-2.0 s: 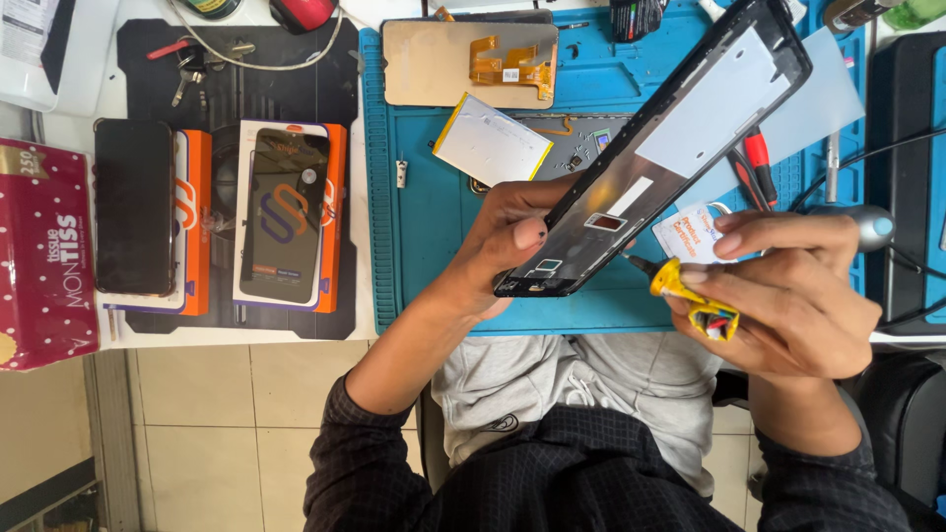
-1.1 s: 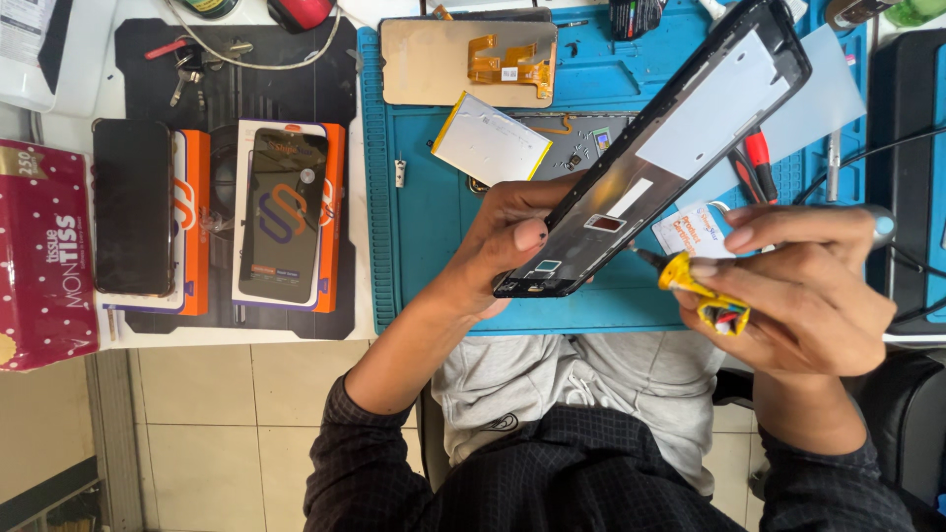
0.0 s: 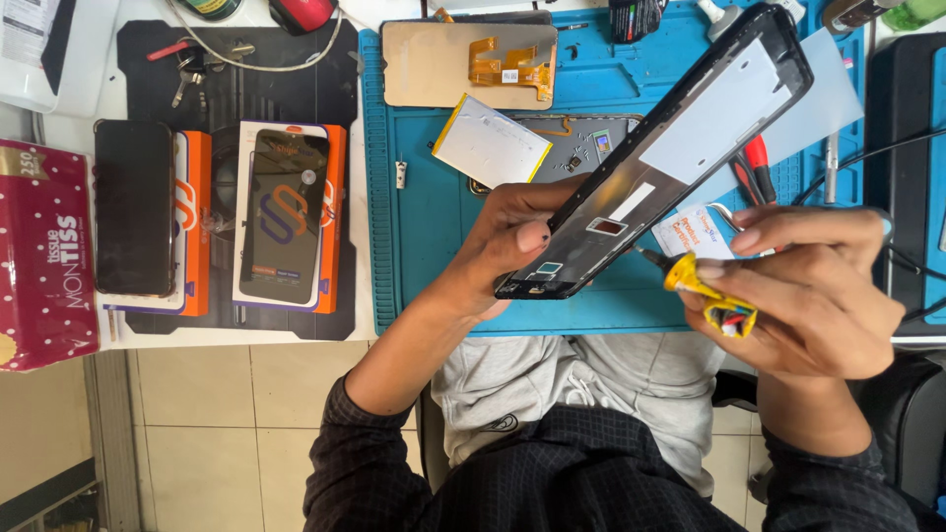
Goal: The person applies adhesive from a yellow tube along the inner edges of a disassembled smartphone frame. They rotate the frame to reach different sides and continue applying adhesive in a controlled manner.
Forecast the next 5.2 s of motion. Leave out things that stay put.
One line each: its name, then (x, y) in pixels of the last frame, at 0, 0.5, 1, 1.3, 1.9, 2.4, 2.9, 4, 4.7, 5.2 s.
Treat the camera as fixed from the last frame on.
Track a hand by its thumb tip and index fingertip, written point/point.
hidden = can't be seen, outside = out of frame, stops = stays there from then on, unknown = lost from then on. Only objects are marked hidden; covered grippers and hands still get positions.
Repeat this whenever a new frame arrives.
black smartphone frame with silver plate: (659, 157) (657, 155) (658, 160) (659, 160) (661, 162) (661, 159) (658, 161) (622, 160) (621, 161) (609, 181)
yellow adhesive tube: (705, 293) (721, 280) (710, 289) (710, 290) (724, 283) (741, 274) (754, 266) (701, 294) (798, 253) (797, 263)
left hand: (533, 238)/(611, 207) (531, 238)/(614, 207) (529, 240)/(613, 211) (533, 241)/(614, 215) (531, 242)/(612, 218) (535, 239)/(614, 214) (526, 235)/(606, 225) (486, 195)/(601, 203) (489, 190)/(610, 202) (568, 294)/(594, 184)
right hand: (666, 274)/(709, 257) (678, 265)/(718, 255) (673, 273)/(716, 256) (678, 269)/(719, 257) (688, 272)/(729, 249) (697, 271)/(739, 241) (710, 265)/(745, 233) (667, 290)/(727, 270) (766, 266)/(828, 210) (810, 281)/(807, 242)

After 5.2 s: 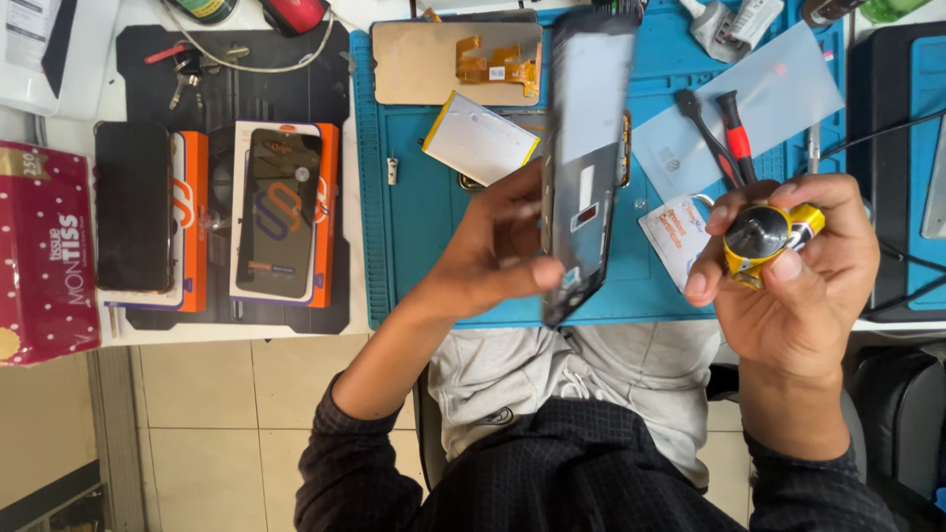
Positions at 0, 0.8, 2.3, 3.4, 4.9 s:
black smartphone frame with silver plate: (587, 167) (579, 282) (560, 270) stops
yellow adhesive tube: (770, 241) (906, 268) (855, 239) (708, 310) (708, 210)
left hand: (550, 275)/(576, 173) (599, 352)/(575, 237) (536, 327)/(505, 231) (628, 322)/(628, 307) (413, 217)/(405, 208)
right hand: (781, 257)/(780, 221) (925, 291)/(922, 263) (830, 250)/(872, 227) (690, 340)/(696, 286) (680, 226)/(704, 182)

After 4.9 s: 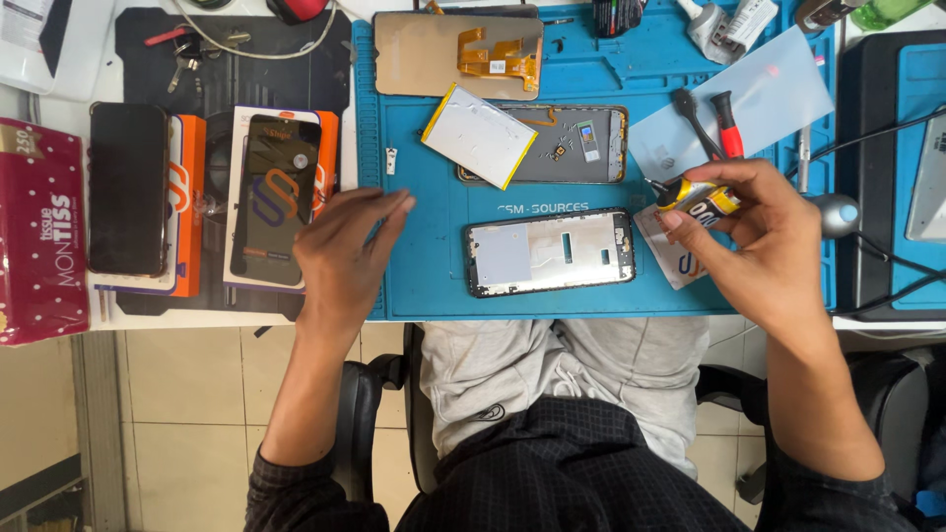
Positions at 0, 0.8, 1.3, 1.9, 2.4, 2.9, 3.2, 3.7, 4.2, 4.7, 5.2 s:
black smartphone frame with silver plate: (548, 253) (548, 253) (548, 253) (548, 253) (552, 262) (528, 226) (561, 253) (574, 268) stops
yellow adhesive tube: (698, 201) (687, 206) (686, 205) (690, 204) (694, 210) (677, 286) (706, 291) (693, 328) (671, 336) stops
left hand: (408, 201)/(400, 191) (398, 210)/(386, 211) (401, 219)/(380, 223) (486, 309)/(448, 184) (486, 309)/(424, 169) (436, 133)/(526, 74) (501, 153)/(600, 135) (545, 164)/(634, 166) (550, 167)/(636, 183) (551, 173)/(637, 179) (555, 176)/(637, 185)
right hand: (670, 217)/(694, 173) (661, 224)/(680, 182) (660, 224)/(680, 183) (668, 214)/(681, 167) (681, 217)/(693, 164) (675, 305)/(696, 227) (673, 295)/(708, 267) (671, 335)/(697, 295) (657, 338)/(675, 300) (664, 345)/(680, 304) (669, 343)/(684, 301)

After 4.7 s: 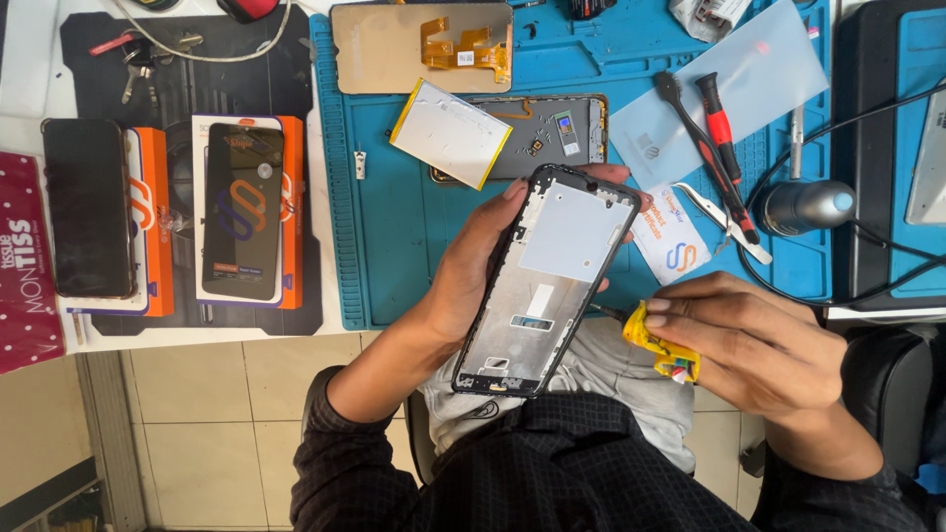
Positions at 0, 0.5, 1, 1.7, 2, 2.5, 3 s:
left hand: (516, 176)/(614, 173) (520, 179)/(614, 179) (523, 180)/(618, 183) (530, 182)/(620, 188) (533, 181)/(622, 191) (537, 187)/(627, 196) (539, 189)/(629, 202)

